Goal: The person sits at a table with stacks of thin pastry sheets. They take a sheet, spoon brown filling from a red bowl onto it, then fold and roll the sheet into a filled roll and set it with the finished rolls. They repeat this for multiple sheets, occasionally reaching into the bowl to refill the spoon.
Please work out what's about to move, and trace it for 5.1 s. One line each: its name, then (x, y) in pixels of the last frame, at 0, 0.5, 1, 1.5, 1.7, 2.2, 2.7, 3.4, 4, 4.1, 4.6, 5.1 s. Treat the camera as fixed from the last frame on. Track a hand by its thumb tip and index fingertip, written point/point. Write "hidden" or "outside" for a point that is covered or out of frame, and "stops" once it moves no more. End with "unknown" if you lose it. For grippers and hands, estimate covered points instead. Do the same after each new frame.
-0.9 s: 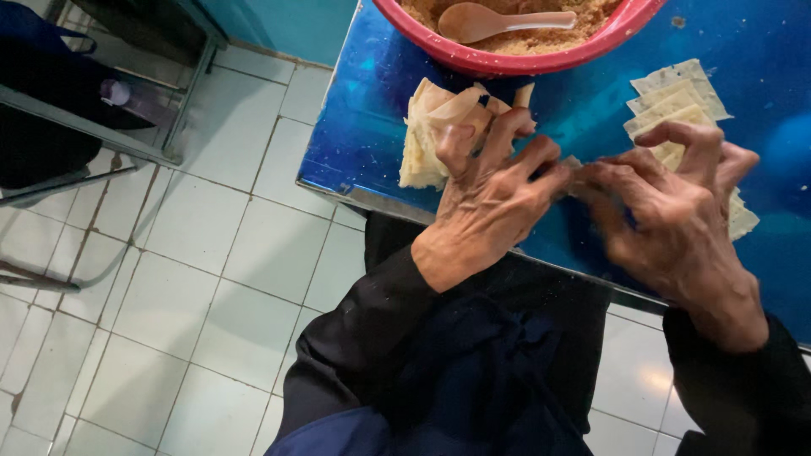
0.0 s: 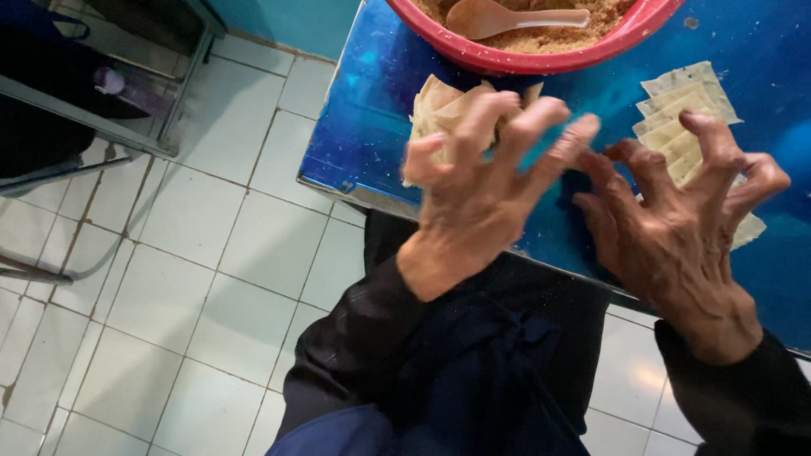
small rolled pastry: hidden hidden (578, 205) (603, 190) (587, 157) (554, 87) stops
thin triangular pastry sheet: hidden hidden (683, 235) (699, 216) (708, 218) (764, 188) (624, 172) (592, 180) stops
white plastic spoon: (507, 19) (507, 19) (507, 19) (507, 19) (507, 19) (507, 19) (507, 19) (507, 19) outside outside outside outside
left hand: (529, 157)/(572, 118) (481, 131)/(457, 74) (497, 162)/(481, 105) (586, 181)/(592, 179) (555, 117)/(573, 112) (660, 282)/(688, 219) (569, 208)/(615, 150) (528, 200)/(539, 190) (516, 193)/(533, 171) (517, 192)/(533, 170) (519, 194)/(533, 175) (524, 197)/(540, 184)
right hand: (590, 197)/(592, 162) (578, 130)/(575, 105) (703, 262)/(723, 234) (693, 262)/(713, 246) (727, 234)/(740, 231) outside (672, 178)/(682, 170) outside outside outside outside outside

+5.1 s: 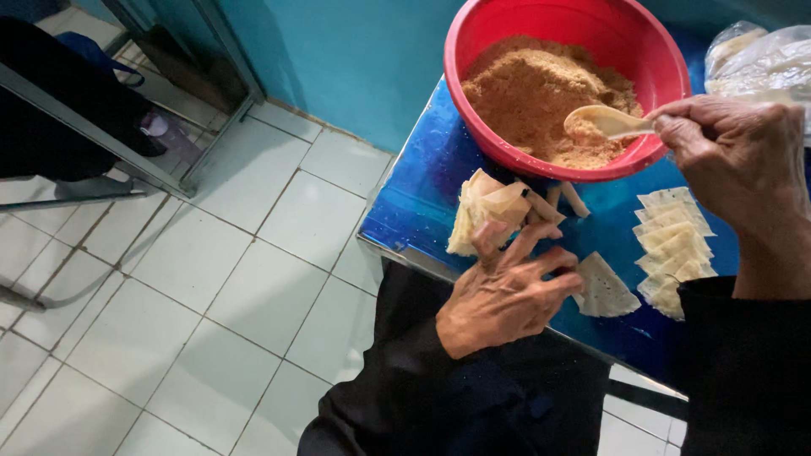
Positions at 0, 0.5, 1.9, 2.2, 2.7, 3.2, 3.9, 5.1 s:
thin triangular pastry sheet: (603, 289) (603, 289) (599, 306) (598, 309) (599, 309) (599, 307) (592, 306) (590, 305)
white plastic spoon: (621, 124) (642, 127) (646, 305) (635, 310) (654, 309) (646, 151) (586, 169) (586, 169)
left hand: (555, 298)/(571, 290) (558, 296)/(573, 293) (564, 313)/(577, 306) (567, 314)/(577, 308) (565, 314)/(579, 309) (572, 317)/(580, 311) (585, 320)/(590, 320) (583, 334)/(591, 327)
right hand: (668, 109)/(663, 103) (687, 121)/(676, 118) (668, 313)/(665, 306) (666, 329)/(662, 314) (691, 328)/(690, 318) (698, 192)/(683, 175) (632, 339)/(651, 326) (608, 340)/(614, 326)

